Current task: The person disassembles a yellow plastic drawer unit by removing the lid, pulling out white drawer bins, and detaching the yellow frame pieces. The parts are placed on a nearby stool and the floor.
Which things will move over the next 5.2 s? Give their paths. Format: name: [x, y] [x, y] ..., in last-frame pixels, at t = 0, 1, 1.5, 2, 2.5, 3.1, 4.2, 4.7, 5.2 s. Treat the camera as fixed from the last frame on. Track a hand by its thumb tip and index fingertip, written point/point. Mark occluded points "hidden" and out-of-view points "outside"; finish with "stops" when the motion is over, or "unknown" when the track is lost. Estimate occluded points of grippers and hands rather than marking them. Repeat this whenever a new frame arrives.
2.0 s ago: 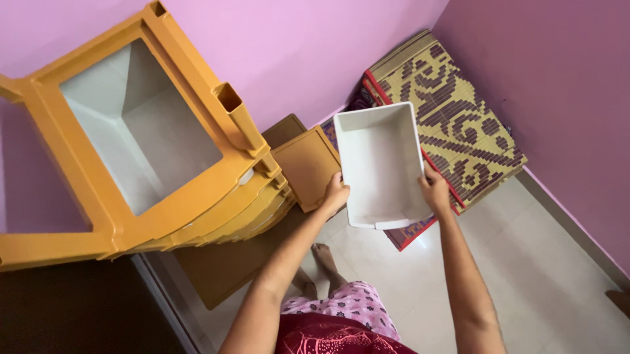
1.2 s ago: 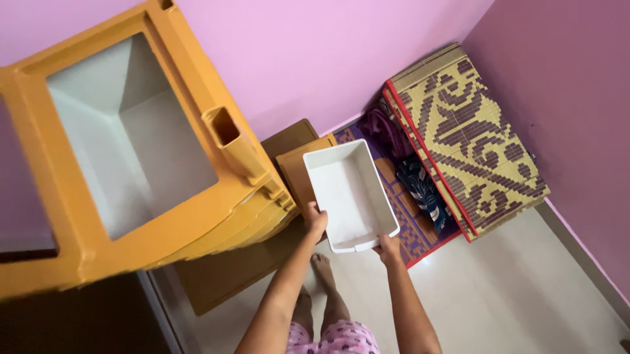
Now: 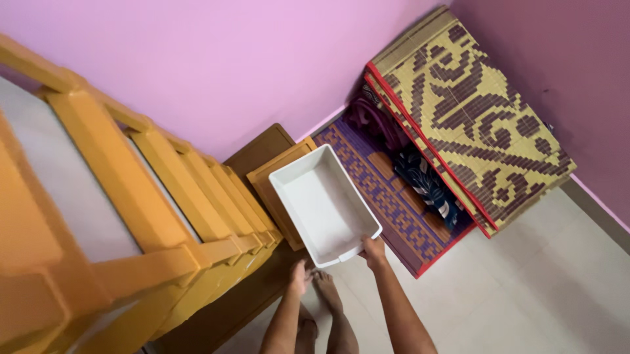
white plastic drawer bin: [325, 205] [289, 225] stops
yellow plastic post: [28, 307] [28, 307] [28, 307] [28, 307] [28, 307] [28, 307] [28, 307] [28, 307] outside
left hand: [305, 245]/[310, 243] [192, 294]/[219, 286] outside outside outside outside unknown
right hand: [361, 233]/[360, 231] [333, 234]/[330, 227] [176, 176]/[188, 170] outside outside outside outside outside outside

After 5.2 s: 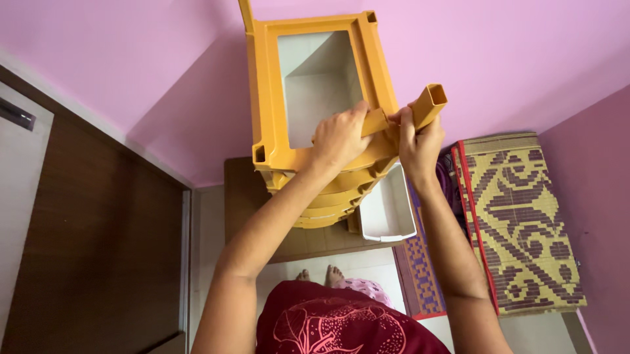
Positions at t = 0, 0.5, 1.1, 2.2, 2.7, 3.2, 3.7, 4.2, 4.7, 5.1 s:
yellow plastic post: [362, 126] [360, 125] [364, 119] [324, 108] [312, 117] [319, 85] [428, 88] [523, 205] [497, 281] [458, 287]
yellow plastic post: [424, 109] [421, 105] [511, 47] [338, 112] [322, 124] [334, 100] [441, 103] [530, 218] [502, 288] [462, 291]
yellow plastic post: [246, 15] [246, 15] [246, 15] [246, 15] outside [324, 24] [416, 70] [511, 193] [486, 272] [445, 284]
left hand: [371, 136]/[363, 111] [372, 135]/[361, 109] [375, 128]/[366, 104] [290, 4]/outside [271, 8]/[259, 0] outside/[331, 4] [411, 90]/[405, 66] [509, 217]/[492, 184] [493, 267]/[490, 270] [456, 276]/[451, 282]
right hand: [407, 110]/[408, 109] [406, 105]/[408, 107] [481, 61]/[469, 71] [327, 131]/[340, 104] [321, 138]/[328, 118] [326, 117]/[340, 88] [411, 102]/[411, 95] [507, 208]/[501, 200] [490, 276]/[487, 275] [453, 280]/[454, 285]

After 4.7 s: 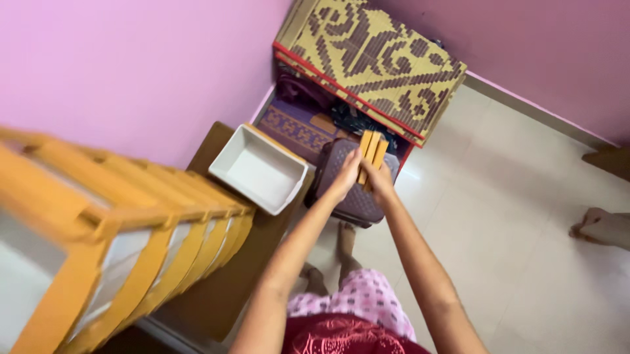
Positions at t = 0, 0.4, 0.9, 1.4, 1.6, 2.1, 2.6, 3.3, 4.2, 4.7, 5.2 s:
white plastic drawer bin: [258, 169] [258, 169] [258, 169] [258, 169] [258, 169] [258, 169] [258, 169] [254, 161] [271, 162] [305, 202] [279, 258]
yellow plastic post: [371, 154] [364, 163] [354, 168] [355, 173] [358, 183] stops
yellow plastic post: [379, 157] [370, 163] [358, 170] [361, 173] [364, 186] stops
yellow plastic post: [363, 150] [357, 169] [349, 174] [349, 178] [346, 178] [340, 180] stops
left hand: [358, 149]/[364, 146] [354, 166]/[358, 169] [353, 179]/[348, 181] [354, 181]/[347, 184] [350, 187]/[345, 189] [322, 199]/[316, 198] [242, 236]/[245, 227] [197, 270]/[200, 266] [265, 201]/[264, 205] [296, 227]/[284, 223] [275, 290]/[264, 293]
right hand: [363, 158]/[363, 154] [354, 172]/[361, 171] [348, 186]/[360, 180] [360, 189]/[374, 179] [366, 191]/[376, 181] [364, 199]/[365, 189] [290, 226]/[290, 213] [243, 200]/[253, 203] [285, 192]/[290, 181] [325, 231]/[325, 219] [302, 289]/[303, 274]

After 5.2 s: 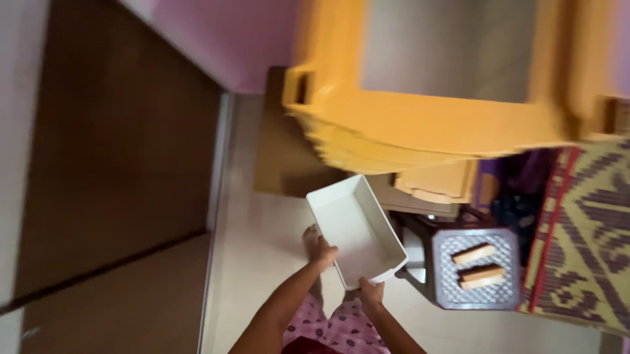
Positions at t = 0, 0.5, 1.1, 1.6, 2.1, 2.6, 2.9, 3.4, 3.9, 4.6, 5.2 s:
white plastic drawer bin: [355, 231] [284, 172] [299, 116] [305, 104] hidden hidden hidden hidden hidden hidden hidden
yellow plastic lid: [436, 181] [436, 181] hidden hidden hidden [467, 157] [469, 156] [482, 146] [477, 161] [472, 176] [459, 174]
yellow plastic post: hidden hidden hidden hidden hidden hidden hidden [525, 111] [523, 115] [538, 130] [520, 159]
left hand: [336, 245]/[324, 234] [269, 192]/[262, 179] [282, 138]/[275, 119] [306, 142]/[288, 127] [327, 177]/[314, 155] [388, 213]/[374, 190] [423, 211]/[410, 186] [443, 193]/[426, 179] [482, 133]/[461, 111] [483, 144]/[489, 116] [473, 127]/[477, 110]
right hand: [359, 275]/[368, 267] [287, 210]/[298, 202] [291, 155]/[310, 150] [300, 163]/[304, 157] [392, 193]/[398, 187] [462, 204]/[468, 203] [475, 202]/[504, 200] [485, 195]/[493, 192] [456, 211]/[465, 207] [486, 134]/[498, 117] [488, 146]/[491, 141]

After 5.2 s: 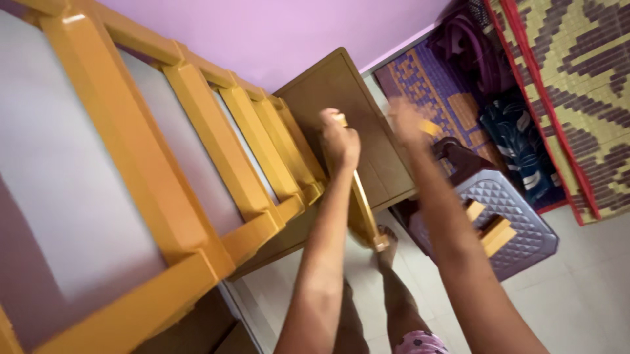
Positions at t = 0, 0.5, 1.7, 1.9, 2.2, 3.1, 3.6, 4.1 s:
yellow plastic lid: [356, 192] [354, 180] [307, 259] stops
yellow plastic post: [474, 210] [474, 210] [474, 210] [474, 210] [486, 244] outside stops
yellow plastic post: [420, 124] [400, 173] [462, 201] [527, 243] [537, 271] outside stops
left hand: [346, 126]/[335, 108] [344, 115]/[321, 106] [399, 191]/[391, 183] [439, 220]/[431, 210] [486, 253]/[475, 240] [456, 288]/[462, 258] [67, 307]/[31, 307] outside
right hand: [393, 113]/[394, 105] [378, 169]/[383, 164] [429, 177]/[441, 171] [478, 221]/[501, 217] [495, 253]/[517, 248] [526, 290]/[529, 280] outside outside

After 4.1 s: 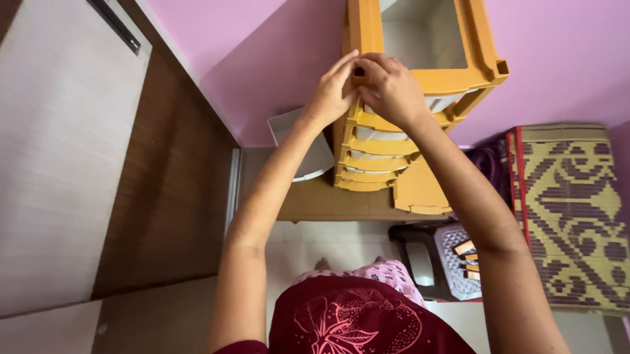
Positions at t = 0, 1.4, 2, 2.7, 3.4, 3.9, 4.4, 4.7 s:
left hand: [358, 89]/[359, 52] [355, 99]/[347, 74] [354, 94]/[343, 77] [334, 87]/[336, 63] [331, 87]/[343, 72] [330, 88]/[343, 77] [332, 85]/[332, 68] [359, 76]/[341, 52]
right hand: [364, 89]/[360, 61] [352, 91]/[343, 68] [350, 91]/[337, 70] [343, 84]/[337, 49] [339, 88]/[354, 46] [342, 87]/[355, 47] [361, 91]/[371, 53] [390, 97]/[401, 65]

